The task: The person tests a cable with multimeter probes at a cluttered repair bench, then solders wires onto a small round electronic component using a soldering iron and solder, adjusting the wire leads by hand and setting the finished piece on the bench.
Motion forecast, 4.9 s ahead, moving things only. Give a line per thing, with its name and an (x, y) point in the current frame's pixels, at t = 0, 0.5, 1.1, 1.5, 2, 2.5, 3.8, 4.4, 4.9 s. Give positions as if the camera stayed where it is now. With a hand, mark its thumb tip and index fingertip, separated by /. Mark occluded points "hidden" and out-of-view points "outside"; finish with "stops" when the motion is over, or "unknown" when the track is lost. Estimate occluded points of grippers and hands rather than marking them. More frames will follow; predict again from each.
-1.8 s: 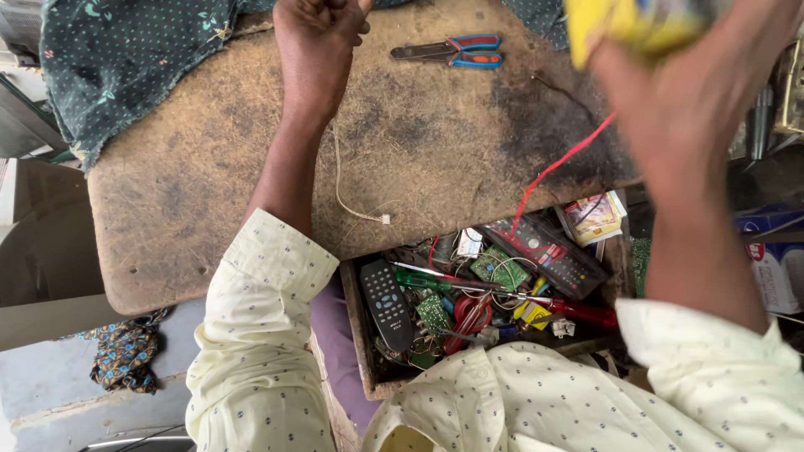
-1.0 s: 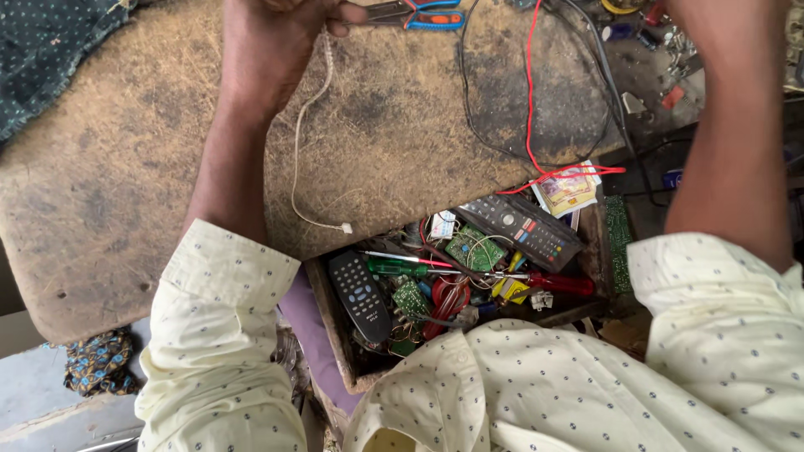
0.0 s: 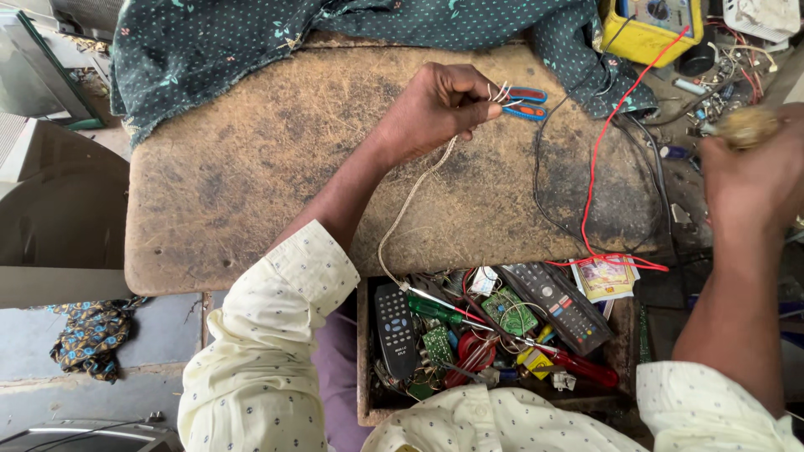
white wire cable with connector: (418, 185) (405, 193) (401, 196) (402, 196) (406, 191) (403, 192) (408, 194) (404, 196) (402, 197)
small round tin of flux: (749, 127) (528, 88) (517, 102) (511, 104) (518, 98) (509, 103) (515, 100) (512, 104) (508, 107)
left hand: (497, 110)/(494, 111) (487, 100)/(479, 103) (483, 110)/(475, 107) (480, 106)/(474, 105) (483, 97)/(475, 109) (486, 112)/(473, 127) (480, 96)/(468, 118) (484, 112)/(478, 123) (480, 111)/(472, 121)
right hand: (713, 147)/(754, 126) (520, 118)/(544, 60) (512, 131)/(528, 78) (504, 134)/(520, 81) (511, 128)/(527, 71) (507, 133)/(518, 78) (510, 130)/(523, 76) (508, 130)/(520, 80) (504, 133)/(513, 81)

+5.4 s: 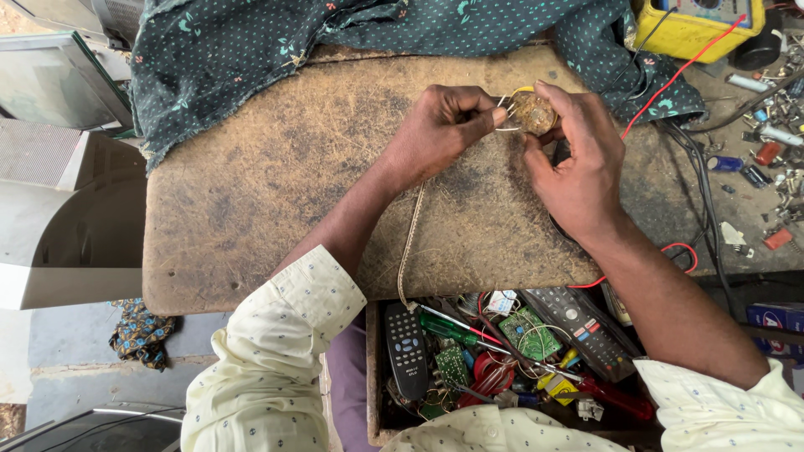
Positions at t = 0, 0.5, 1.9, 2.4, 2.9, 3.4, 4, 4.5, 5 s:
small round tin of flux: (533, 112) (525, 118) (506, 139) stops
blue solder spool: hidden hidden hidden hidden hidden hidden (558, 198) (520, 162) (523, 154)
left hand: (500, 118)/(494, 132) (492, 128)/(494, 142) (474, 116)/(467, 126) (472, 111)/(465, 121) (477, 105)/(466, 116) (479, 105)/(469, 117) (508, 146)/(500, 110) (516, 149)/(526, 142) (521, 151)/(529, 139)
right hand: (531, 140)/(541, 86) (527, 144)/(531, 91) (523, 133)/(560, 99) (752, 151)/(763, 158) unknown

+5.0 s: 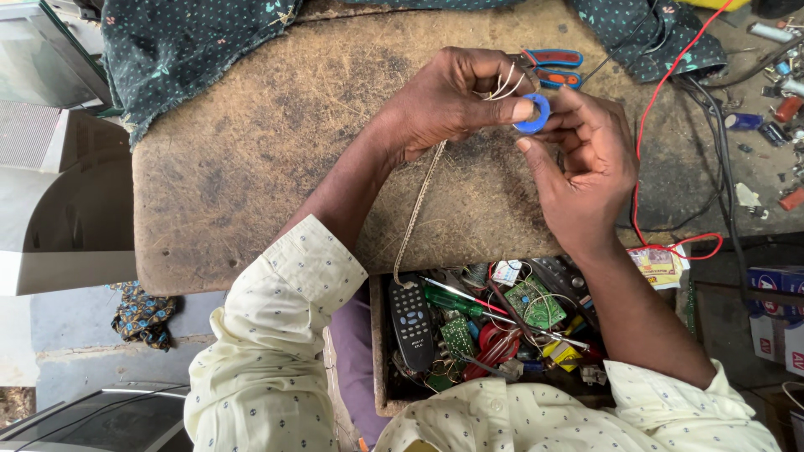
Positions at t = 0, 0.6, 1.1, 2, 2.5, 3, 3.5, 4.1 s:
white wire cable with connector: (427, 178) (425, 180) (426, 181) (419, 182) (399, 197) (394, 188) (396, 169) (409, 165)
blue solder spool: (531, 113) (527, 103) (528, 106) (518, 111) (494, 147) stops
left hand: (528, 111)/(536, 98) (530, 113)/(533, 98) (532, 122)/(525, 104) (518, 109)/(517, 104) (494, 137)/(480, 125) (489, 119)/(491, 99) (473, 90)/(475, 73) (485, 90)/(481, 83)
right hand: (522, 140)/(560, 98) (523, 131)/(540, 113) (533, 125)/(538, 108) (559, 136)/(578, 127) (604, 132)/(645, 116) outside (801, 257)/outside (769, 249)/(794, 245)

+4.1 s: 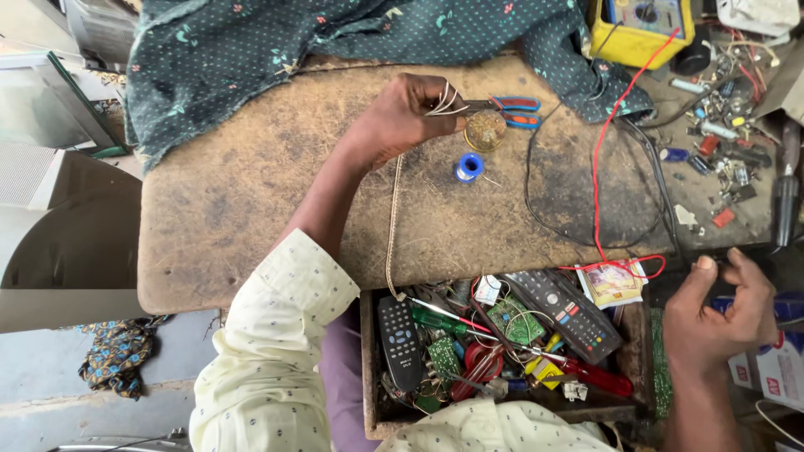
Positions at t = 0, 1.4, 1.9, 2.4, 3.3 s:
white wire cable with connector: (396, 195) (381, 193) (383, 200) stops
left hand: (461, 130)/(457, 125) (438, 135)/(439, 122) (444, 134)/(443, 122) (447, 135)/(444, 123) (447, 142)/(450, 127)
right hand: (713, 266)/(732, 261) outside unknown

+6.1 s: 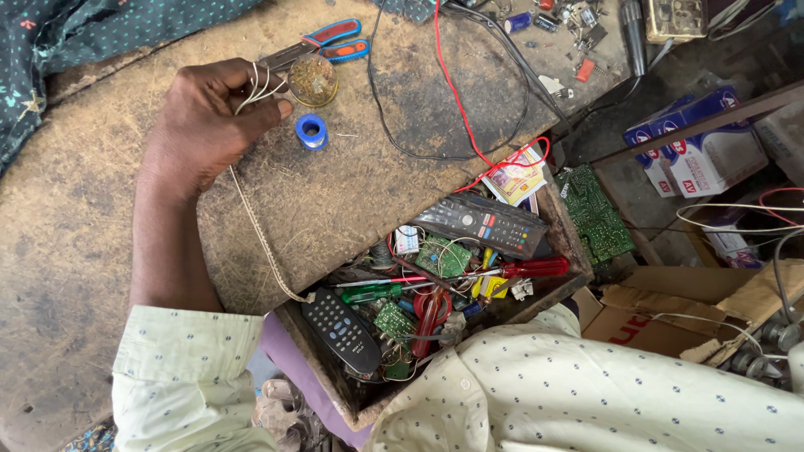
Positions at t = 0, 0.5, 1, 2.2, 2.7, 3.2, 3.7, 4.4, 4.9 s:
white wire cable with connector: (246, 203) (246, 207) (244, 214) (235, 204) (230, 203) (282, 201) stops
orange plug with black cord: hidden hidden hidden hidden hidden (665, 185) (668, 195) (680, 194) (723, 145)
left hand: (286, 109)/(281, 97) (285, 110)/(282, 99) (277, 117)/(265, 112) (257, 108)/(250, 89) (243, 94)/(234, 86) (184, 58)/(148, 50) (702, 194)/(729, 160) (646, 246)/(651, 213) (637, 232)/(640, 192)

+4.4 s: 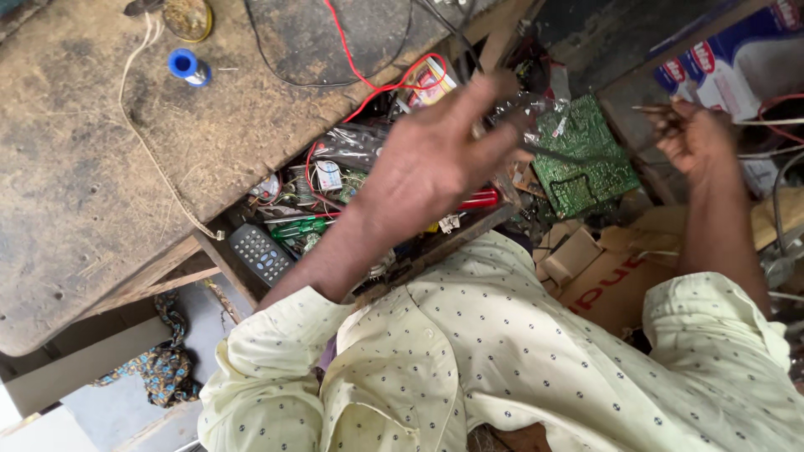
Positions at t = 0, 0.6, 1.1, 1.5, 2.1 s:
orange plug with black cord: (672, 113) (702, 45) outside outside outside
left hand: (524, 159)/(518, 120) (560, 152)/(561, 105) outside outside outside
right hand: (674, 100)/(663, 100) outside outside outside outside

